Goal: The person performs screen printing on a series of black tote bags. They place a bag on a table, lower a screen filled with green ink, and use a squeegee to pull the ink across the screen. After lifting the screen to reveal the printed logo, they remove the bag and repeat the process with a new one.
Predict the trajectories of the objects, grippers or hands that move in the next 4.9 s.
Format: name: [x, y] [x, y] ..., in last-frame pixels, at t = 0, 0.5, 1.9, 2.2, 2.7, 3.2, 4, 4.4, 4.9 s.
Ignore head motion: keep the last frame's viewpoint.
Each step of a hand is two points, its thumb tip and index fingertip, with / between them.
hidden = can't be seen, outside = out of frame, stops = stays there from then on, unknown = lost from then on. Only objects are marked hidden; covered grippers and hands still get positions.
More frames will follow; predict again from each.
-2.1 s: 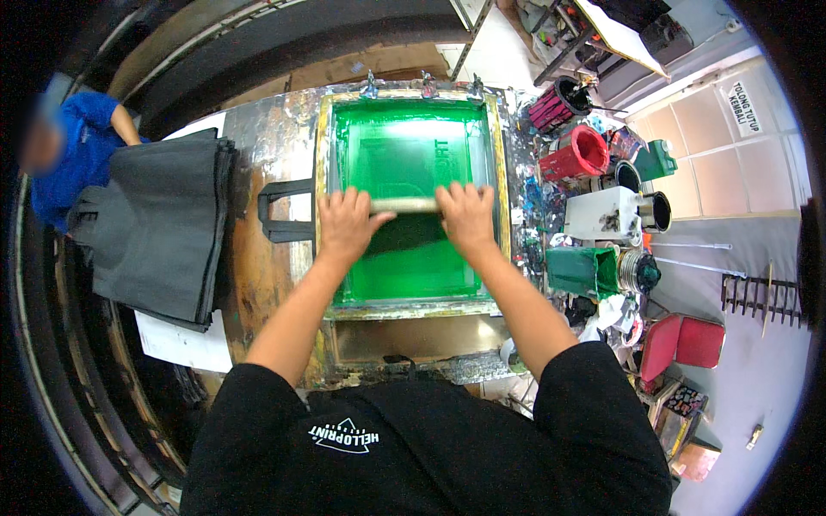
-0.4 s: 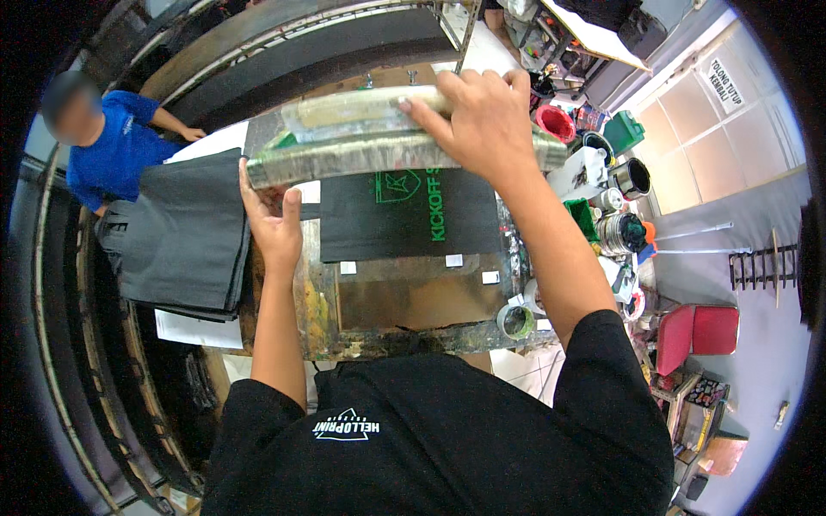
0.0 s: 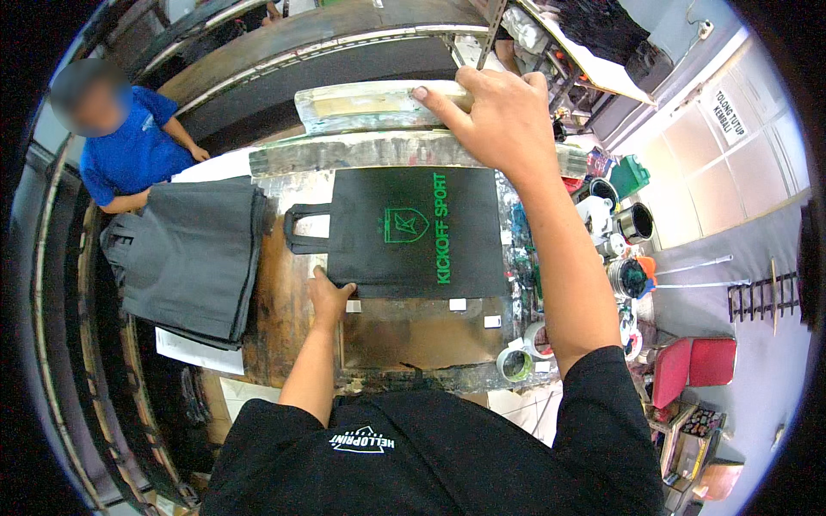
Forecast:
black tote bag: [416, 232] [393, 231] [86, 188] [86, 188] [86, 188] [86, 188] hidden hidden hidden
black tote bag: [187, 255] [187, 255] [199, 253] [189, 245] [273, 242] [355, 254] [414, 228] [412, 228] [303, 224]
left hand: [352, 284]/[319, 269] [291, 207]/[285, 202] [238, 313]/[219, 306] [216, 301]/[209, 306] [363, 282]/[362, 275] [421, 336]/[407, 290] [447, 328]/[441, 276] [451, 337]/[442, 284] [420, 297]/[402, 255]

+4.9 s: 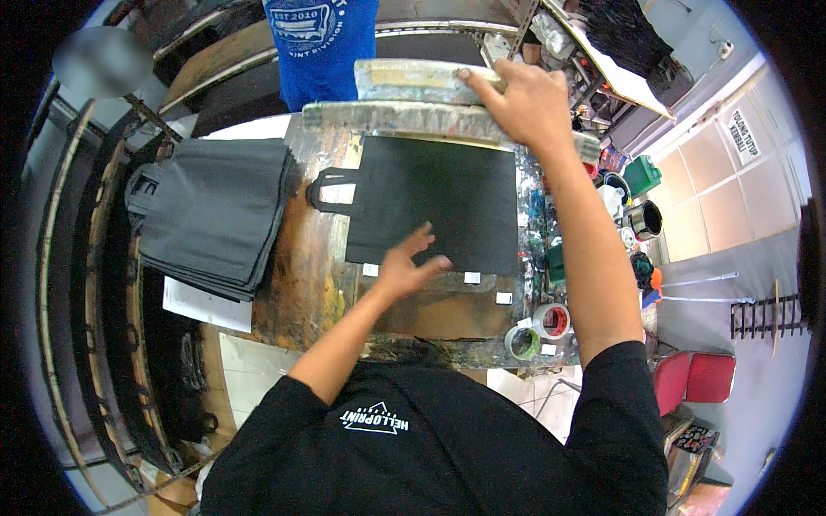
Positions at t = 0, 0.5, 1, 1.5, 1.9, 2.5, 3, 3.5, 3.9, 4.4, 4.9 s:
wooden squeegee: [439, 83] [433, 236] [432, 253] [434, 162] [438, 136] [434, 128] [433, 158] [428, 265] [426, 263] [430, 257] [435, 99]
printing screen with green ink: [445, 125] [438, 195] [437, 198] [438, 206] [438, 212] [436, 198] [436, 198] [436, 198] [436, 198] [440, 195] [444, 144]
left hand: [440, 263]/[426, 225] [330, 257]/[366, 261] [334, 258]/[367, 267] [338, 268]/[368, 280] [345, 276]/[374, 302] [421, 137]/[404, 117] [419, 163]/[400, 154] [410, 272]/[391, 261] [386, 287]/[353, 247] [371, 284]/[340, 250] [367, 214]/[327, 196]
right hand: [464, 80]/[502, 87] [468, 249]/[472, 223] [465, 270]/[469, 242] [464, 178]/[464, 151] [465, 147]/[465, 122] [467, 148]/[465, 126] [466, 171]/[462, 152] [465, 270]/[460, 260] [453, 275]/[455, 253] [461, 271]/[463, 235] [464, 99]/[502, 102]

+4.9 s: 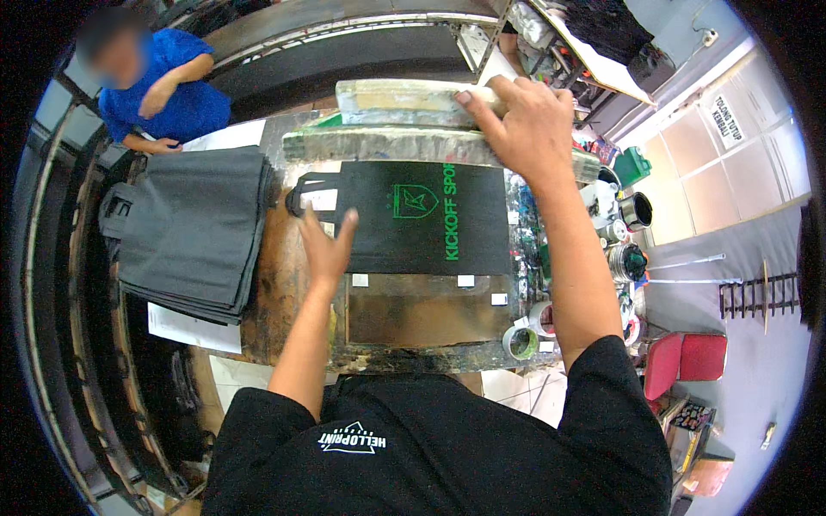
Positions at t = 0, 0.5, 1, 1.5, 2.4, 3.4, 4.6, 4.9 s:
wooden squeegee: [426, 101] [431, 68] [432, 60] [437, 54] [426, 71] [428, 69] [422, 260] [418, 189]
printing screen with green ink: [432, 146] [432, 108] [434, 102] [436, 97] [429, 112] [437, 109] [426, 202] [423, 204]
black tote bag: [421, 217] [416, 202] [256, 211] [214, 98] [214, 98] hidden hidden hidden
black tote bag: [191, 228] [191, 228] [191, 228] [206, 244] [323, 234] [422, 209] [314, 203] [314, 203]
left hand: [353, 224]/[309, 207] [342, 210]/[332, 209] [163, 203]/[156, 201] [231, 296]/[199, 277] [396, 286]/[371, 258] [479, 308]/[464, 256] [319, 277]/[355, 279] [323, 283]/[356, 287]
right hand: [459, 100]/[499, 102] [468, 58]/[505, 66] [477, 51]/[510, 64] [483, 46]/[511, 56] [454, 60]/[496, 72] [462, 60]/[501, 71] [458, 271]/[459, 241] [450, 206]/[449, 177]

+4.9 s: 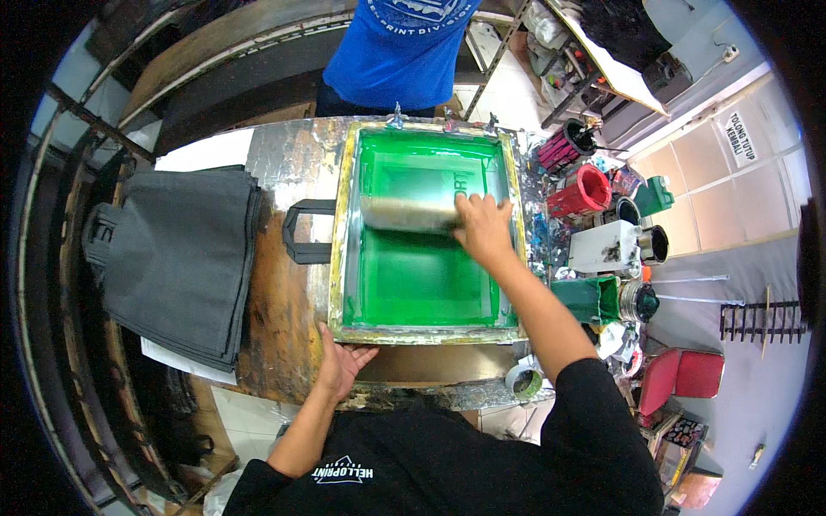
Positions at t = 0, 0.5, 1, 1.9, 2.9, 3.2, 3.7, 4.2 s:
wooden squeegee: [423, 215] [422, 143] [420, 144] [423, 309] [441, 254] [439, 152] [436, 115] [448, 115]
printing screen with green ink: [429, 232] [428, 231] [428, 231] [428, 231] [445, 217] [444, 185] [439, 154] [443, 151]
black tote bag: [308, 231] [308, 231] [308, 231] [308, 231] [308, 231] [308, 231] [427, 237] [241, 232]
left hand: [318, 322]/[354, 319] [338, 321]/[362, 358] [413, 147]/[392, 126] [410, 318]/[385, 303] [337, 288]/[297, 252] [344, 263]/[296, 242] [334, 234]/[325, 231] [128, 246]/[131, 253]
right hand: [457, 234]/[459, 203] [453, 157]/[455, 128] [455, 161]/[451, 135] [460, 310]/[455, 302] [468, 270]/[499, 240] [474, 161]/[523, 143] [479, 124]/[524, 115] [493, 124]/[536, 115]

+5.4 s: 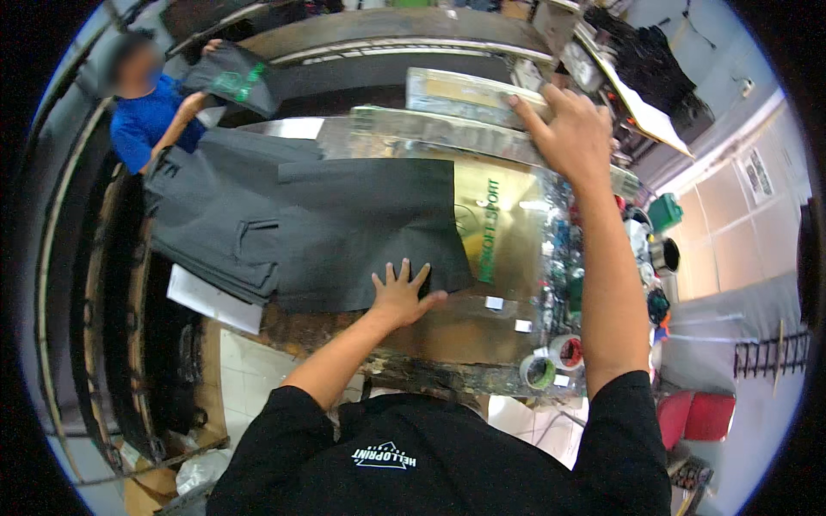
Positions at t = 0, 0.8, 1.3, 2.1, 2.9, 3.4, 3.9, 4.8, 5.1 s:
wooden squeegee: [480, 101] [476, 100] [471, 119] [455, 250] [459, 152] [456, 151] [460, 184] [440, 283] [446, 293]
printing screen with green ink: [484, 138] [483, 145] [478, 161] [466, 220] [463, 230] [462, 220] stops
black tote bag: [368, 235] [458, 228] [358, 204] stops
left hand: [442, 297]/[421, 268] [500, 329]/[499, 277] [422, 252]/[419, 220] [354, 274]/[382, 287] [359, 289]/[384, 307] [450, 158]/[433, 127] [452, 188]/[432, 178] [398, 311]/[371, 267] [395, 315]/[374, 280]
right hand: [509, 104]/[544, 112] [498, 103]/[537, 106] [492, 121]/[529, 118] [490, 273]/[495, 239] [485, 165]/[485, 137] [485, 172]/[483, 149] [485, 201]/[484, 182] [474, 300]/[470, 279] [478, 310]/[474, 290]

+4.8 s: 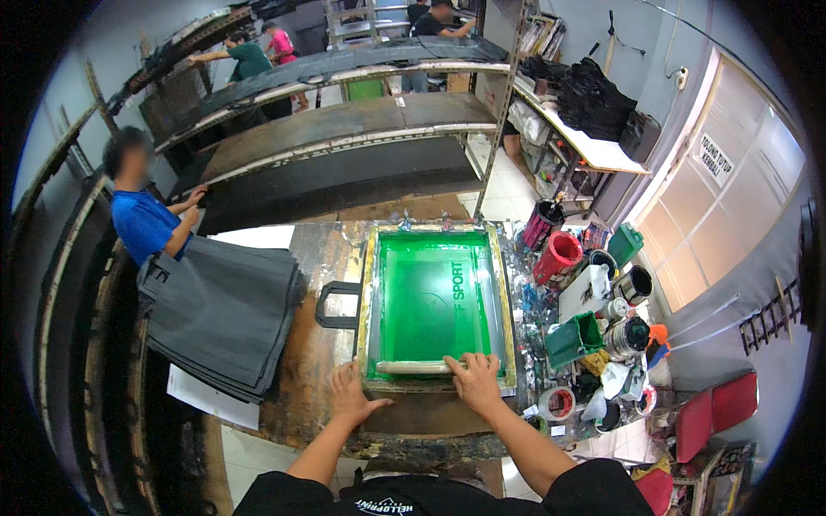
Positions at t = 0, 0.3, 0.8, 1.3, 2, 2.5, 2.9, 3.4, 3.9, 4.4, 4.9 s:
wooden squeegee: [423, 368] [430, 376] [427, 301] [427, 216] [425, 205] [431, 204] [429, 202] [423, 206] [422, 192] [415, 196] [416, 202]
printing screen with green ink: [435, 307] [439, 306] [434, 279] [443, 254] [438, 245] [447, 240] [444, 234] [441, 237] [435, 232] [433, 228] [430, 225]
black tote bag: [338, 304] [338, 304] [338, 304] [436, 324] [316, 295] [201, 247] [201, 247] [201, 247] [201, 247] hidden hidden
black tote bag: [222, 313] [222, 313] [222, 313] [222, 313] [222, 313] [222, 313] [231, 326] [223, 315] [352, 319] [437, 311] [434, 314]
left hand: [388, 398]/[357, 361] [387, 402]/[363, 372] [376, 336]/[335, 308] [380, 359]/[354, 355] [210, 275]/[207, 265] [179, 329]/[164, 334] [248, 370]/[228, 351] [235, 363]/[230, 351] [426, 382]/[405, 351] [498, 393]/[486, 347] [491, 409]/[473, 362]
right hand: [458, 378]/[450, 359] [463, 387]/[456, 369] [442, 316]/[469, 292] [447, 216]/[479, 208] [441, 202]/[474, 199] [450, 204]/[483, 202] [449, 200]/[480, 199] [441, 204]/[476, 203] [437, 188]/[470, 181] [436, 183]/[476, 190] [439, 188]/[479, 193]

